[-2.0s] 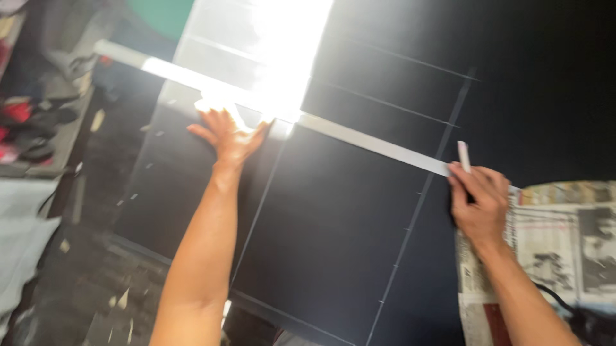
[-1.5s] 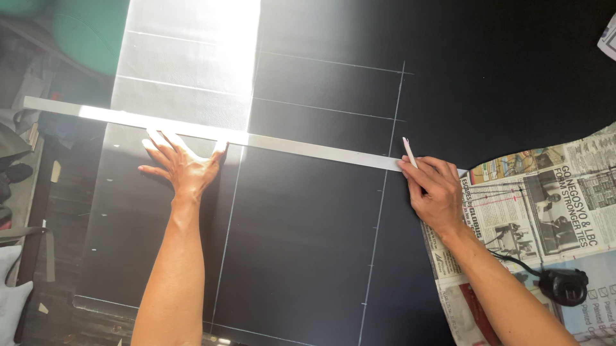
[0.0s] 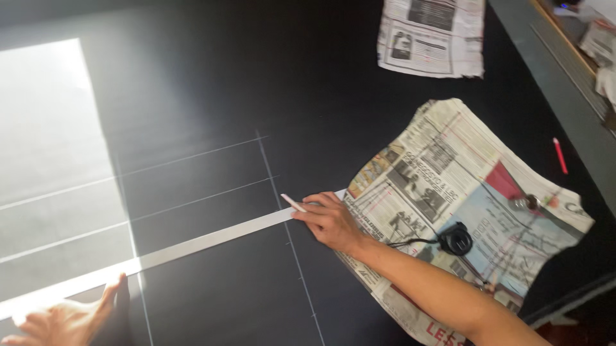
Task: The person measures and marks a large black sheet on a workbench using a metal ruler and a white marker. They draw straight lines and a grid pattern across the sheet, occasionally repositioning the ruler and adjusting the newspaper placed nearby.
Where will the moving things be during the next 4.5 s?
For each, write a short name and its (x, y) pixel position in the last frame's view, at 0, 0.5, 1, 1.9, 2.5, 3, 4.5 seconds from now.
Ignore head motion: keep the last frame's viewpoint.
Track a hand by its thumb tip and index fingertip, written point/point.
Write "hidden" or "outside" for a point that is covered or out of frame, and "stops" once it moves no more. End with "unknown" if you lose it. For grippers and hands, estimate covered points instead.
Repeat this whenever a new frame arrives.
long metal ruler: (159, 258) (174, 236) (148, 259) (161, 264) (139, 259) (149, 266) (139, 288)
white marking pencil: (295, 204) (294, 183) (154, 238) outside (289, 203) (293, 212) (296, 229)
right hand: (302, 219)/(293, 215) (302, 199)/(290, 193) (170, 236)/(158, 232) (4, 308)/outside (293, 204)/(287, 201) (301, 233)/(292, 221) (297, 244)/(290, 235)

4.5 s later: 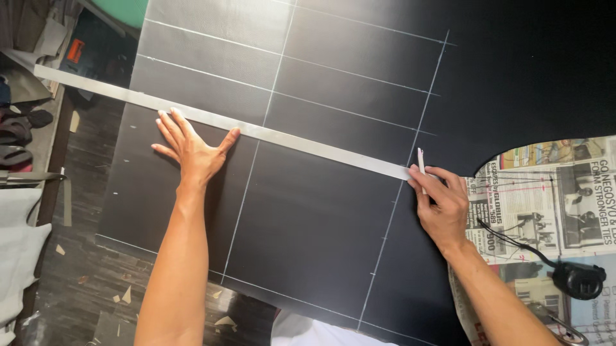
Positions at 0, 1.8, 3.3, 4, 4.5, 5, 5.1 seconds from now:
long metal ruler: (258, 133) (281, 145) (258, 135) (269, 155) (244, 165) (243, 164) (248, 170)
white marking pencil: (422, 166) (358, 143) (387, 165) (426, 190) (410, 194) (412, 196) (413, 200)
left hand: (240, 133)/(169, 111) (264, 150)/(206, 127) (265, 143)/(186, 114) (237, 143)/(180, 128) (254, 176)/(195, 154) (261, 168)/(196, 146) (260, 171)/(196, 150)
right hand: (411, 181)/(412, 168) (367, 154)/(360, 140) (396, 173)/(384, 161) (420, 215)/(420, 199) (405, 219)/(403, 203) (406, 218)/(403, 205) (406, 220)/(401, 208)

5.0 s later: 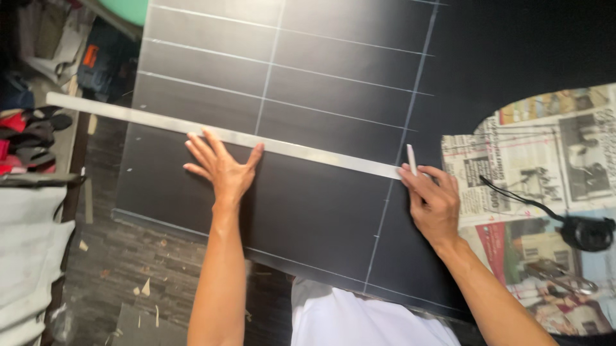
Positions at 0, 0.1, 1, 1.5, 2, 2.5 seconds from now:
long metal ruler: (248, 140) (253, 146) (245, 144) (244, 140) (283, 147) (252, 148)
white marking pencil: (412, 161) (413, 164) (410, 169) (407, 168) (411, 157) (349, 164)
left hand: (266, 147)/(203, 129) (265, 150)/(203, 134) (267, 149)/(202, 130) (267, 151)/(200, 128) (275, 154)/(214, 128) (280, 161)/(215, 141)
right hand: (407, 183)/(403, 169) (407, 184)/(402, 172) (404, 188)/(399, 179) (407, 190)/(396, 177) (411, 180)/(408, 163) (365, 172)/(355, 160)

